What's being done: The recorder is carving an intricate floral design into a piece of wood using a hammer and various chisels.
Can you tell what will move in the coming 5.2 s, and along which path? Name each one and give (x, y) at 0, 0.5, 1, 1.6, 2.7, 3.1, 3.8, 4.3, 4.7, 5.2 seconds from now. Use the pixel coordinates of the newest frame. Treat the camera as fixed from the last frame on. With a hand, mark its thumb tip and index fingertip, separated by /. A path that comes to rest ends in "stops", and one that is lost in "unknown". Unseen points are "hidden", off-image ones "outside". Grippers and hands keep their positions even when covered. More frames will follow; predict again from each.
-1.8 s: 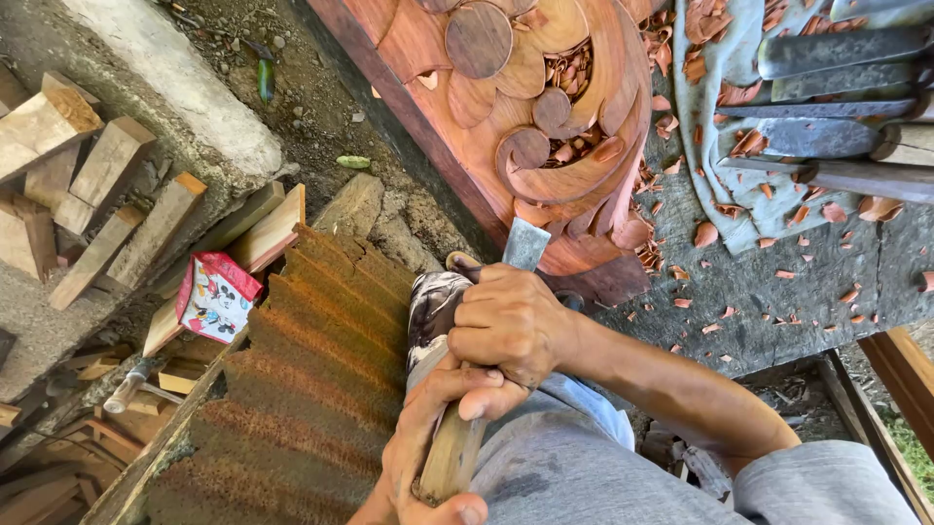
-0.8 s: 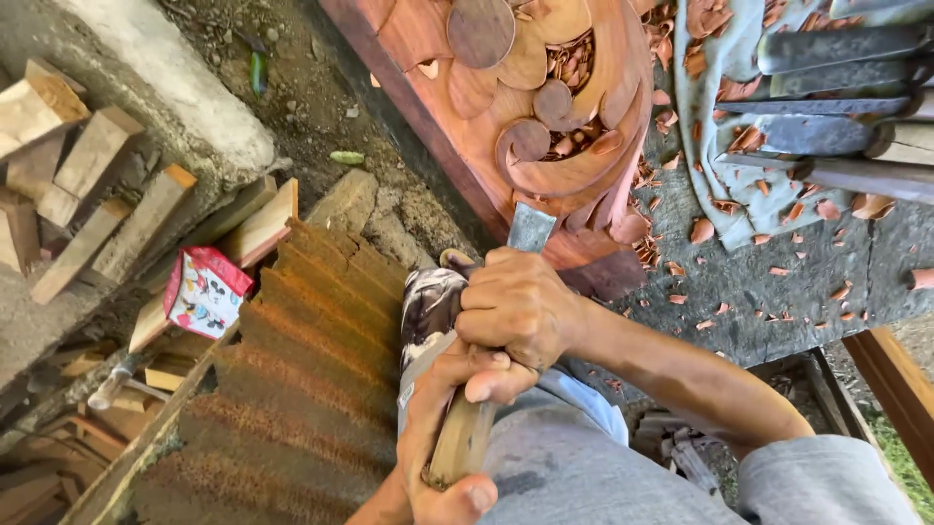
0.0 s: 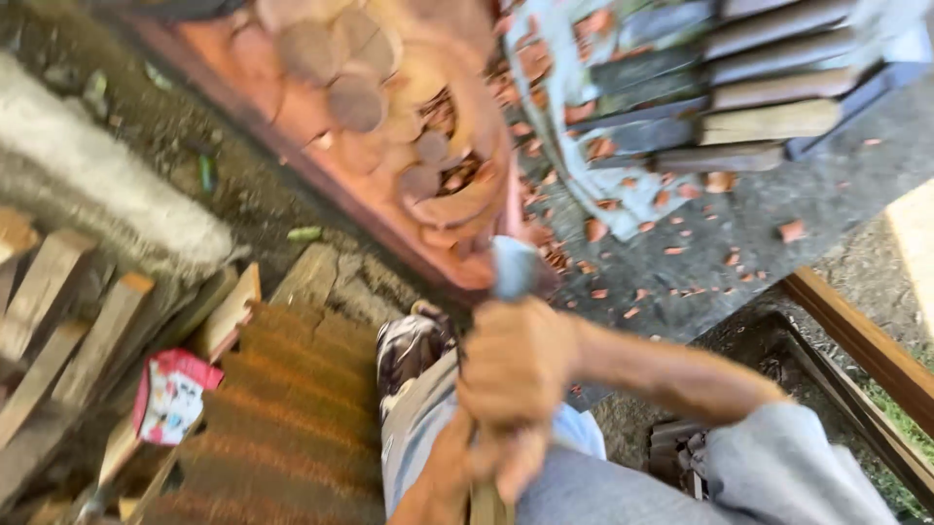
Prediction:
wide chisel with light wooden handle: (504, 386) (802, 208) (760, 204) stops
narrow gouge with dark handle: hidden hidden hidden outside (407, 346) (421, 332) (423, 329) (422, 323) (420, 314) (391, 285)
left hand: (521, 481)/(500, 354) (438, 323)/(433, 283) (519, 308)/(493, 253) (505, 269)/(469, 226) (427, 383)/(425, 364) (440, 372)/(440, 357) (443, 373)/(443, 352) (444, 369)/(444, 344) (438, 364)/(441, 348) (397, 322)/(404, 302)
right hand: (488, 445)/(495, 384) (805, 202)/(816, 194) (757, 217)/(806, 188) outside (393, 404)/(366, 359) (404, 365)/(384, 351) (412, 362)/(393, 350) (411, 357)/(393, 343) (407, 354)/(395, 339) (383, 297)/(360, 286)

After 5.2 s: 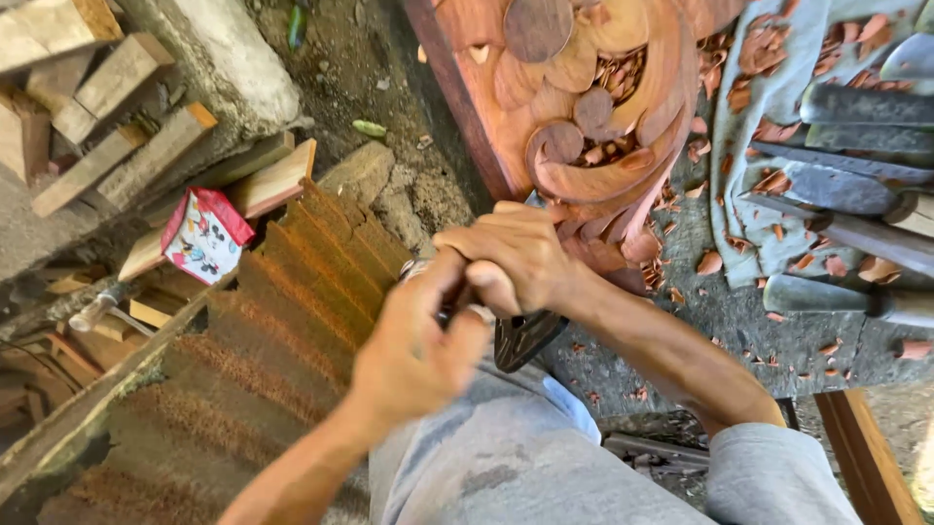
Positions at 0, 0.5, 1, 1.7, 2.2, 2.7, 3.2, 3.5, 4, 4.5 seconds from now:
narrow gouge with dark handle: (486, 262) (504, 294) (504, 287) (551, 345) (503, 293) (507, 294) (573, 309) (519, 294) stops
left hand: (480, 307)/(495, 289) (506, 355)/(519, 333) (505, 348)/(517, 326) (521, 402)/(530, 389) (485, 335)/(491, 336) (486, 338)/(493, 339) (587, 350)/(596, 325) (510, 347)/(524, 343) (510, 350)/(518, 353) (510, 347)/(526, 341)
right hand: (473, 274)/(446, 247) (478, 335)/(456, 299) (481, 312)/(464, 300) (503, 402)/(504, 327) (470, 300)/(461, 281) (470, 302)/(469, 283) (552, 336)/(537, 317) (490, 321)/(484, 300) (495, 318)/(486, 299) (492, 325)/(482, 305)

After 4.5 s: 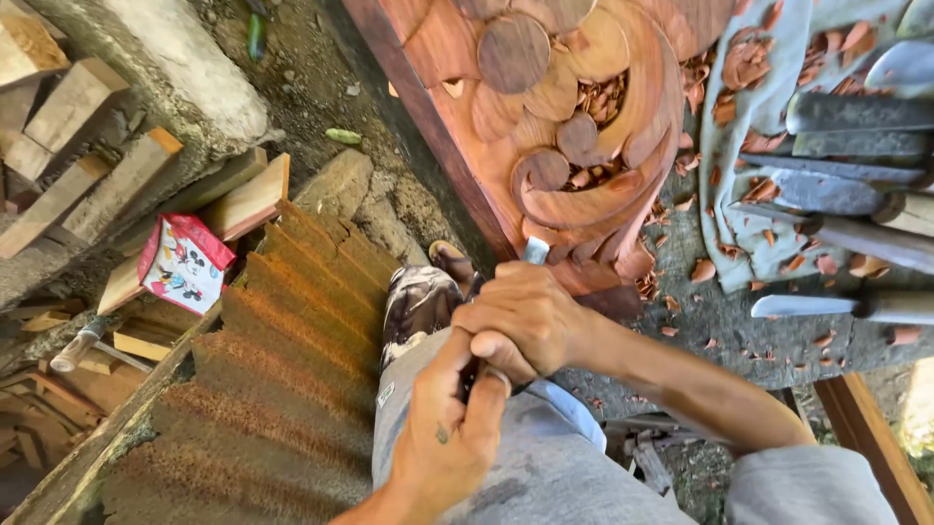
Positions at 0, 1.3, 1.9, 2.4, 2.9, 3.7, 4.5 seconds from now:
narrow gouge with dark handle: (499, 318) (923, 401) outside hidden hidden hidden hidden
gouge with round brown handle: hidden hidden hidden hidden (832, 245) (594, 283) (590, 273)
left hand: (494, 372)/(509, 365) outside outside outside outside outside outside
right hand: (473, 353)/(464, 331) (851, 394)/(774, 343) outside unknown

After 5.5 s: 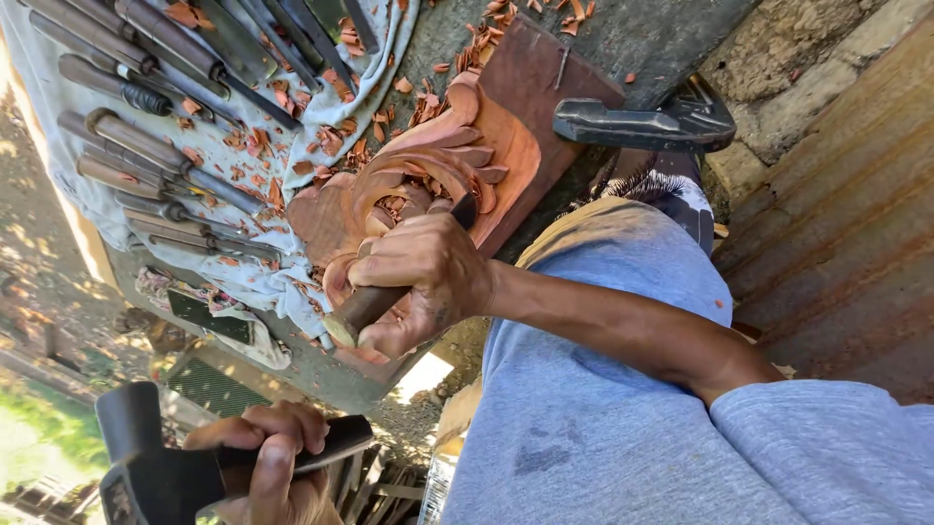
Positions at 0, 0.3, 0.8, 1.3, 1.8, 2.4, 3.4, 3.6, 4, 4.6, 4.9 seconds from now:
gouge with round brown handle: (397, 277) (400, 276) (406, 275) (407, 275) (407, 284) (397, 304) (395, 305) (394, 311) (389, 305) (392, 328) (381, 311)
black claw hammer: (212, 470) (216, 478) (338, 386) (271, 435) (278, 408) (268, 449) (326, 468) (362, 391) (282, 486) (270, 479) (261, 485)
left hand: (281, 446)/(248, 438) (293, 444)/(257, 441) (359, 367)/(339, 373) (337, 362)/(337, 375) (331, 374)/(311, 379) (333, 400)/(318, 417) (369, 395)/(363, 407) (392, 389)/(375, 394) (348, 398)/(325, 413) (331, 420)/(312, 442) (330, 421)/(312, 445)
right hand: (364, 342)/(379, 292) (374, 345)/(379, 288) (389, 334)/(385, 284) (394, 324)/(384, 278) (366, 346)/(377, 287) (381, 356)/(377, 306) (394, 343)/(386, 304) (393, 350)/(380, 311) (387, 345)/(381, 305) (375, 390)/(367, 342) (366, 360)/(361, 312)

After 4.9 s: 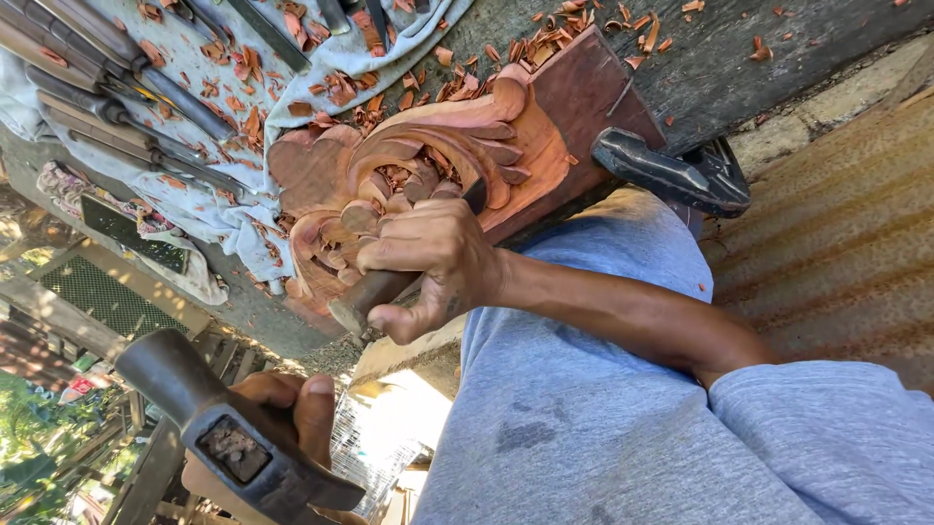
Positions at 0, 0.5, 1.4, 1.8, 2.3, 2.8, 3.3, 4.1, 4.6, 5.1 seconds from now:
gouge with round brown handle: (401, 270) (416, 272) (425, 275) (385, 264) (398, 271) (417, 269) (683, 124) (392, 167) (336, 219) hidden
black claw hammer: (245, 440) (359, 355) (318, 347) (215, 425) (216, 433) (359, 349) (295, 348) (374, 374) (315, 431) (237, 449)
left hand: (319, 377)/(295, 400) (382, 359)/(364, 345) (346, 331)/(313, 337) (278, 366)/(256, 391) (303, 360)/(281, 377) (391, 348)/(351, 345) (339, 337)/(324, 347) (390, 378)/(381, 368) (329, 435)/(305, 435) (289, 440)/(204, 467)
right hand: (376, 320)/(378, 266) (407, 325)/(392, 270) (401, 326)/(400, 268) (348, 323)/(357, 262) (382, 316)/(379, 262) (411, 312)/(397, 266) (726, 151)/(641, 103) (413, 217)/(397, 207) (378, 247)/(368, 237) (392, 212)/(381, 206)

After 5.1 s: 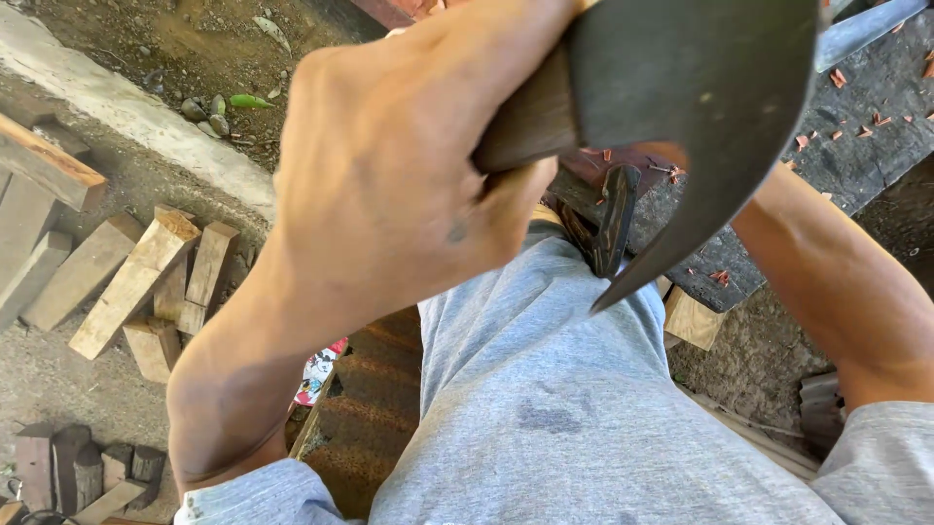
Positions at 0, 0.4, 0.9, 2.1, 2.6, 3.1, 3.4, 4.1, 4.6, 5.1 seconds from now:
gouge with round brown handle: hidden hidden hidden hidden hidden hidden hidden hidden (590, 36) (608, 43)
black claw hammer: (569, 95) (540, 83) (563, 113) (560, 102) (528, 126) (457, 109) (459, 91) (513, 137) (502, 120) (516, 138)
left hand: (502, 153)/(558, 23) (510, 105)/outside (539, 105)/(559, 34) (523, 123)/(565, 19) (519, 130)/(532, 38) (445, 155)/(453, 60) (425, 142)/(445, 72) (495, 132)/(507, 55) (498, 125)/(507, 23) (503, 146)/(510, 42)
right hand: (570, 101)/(567, 81) (578, 102)/(569, 74) (577, 108)/(565, 67) (571, 113)/(560, 77) (563, 130)/(564, 108) (558, 99)/(554, 64) (539, 96)/(541, 74) (553, 112)/(541, 85) (566, 114)/(552, 89) (586, 121)/(574, 104)

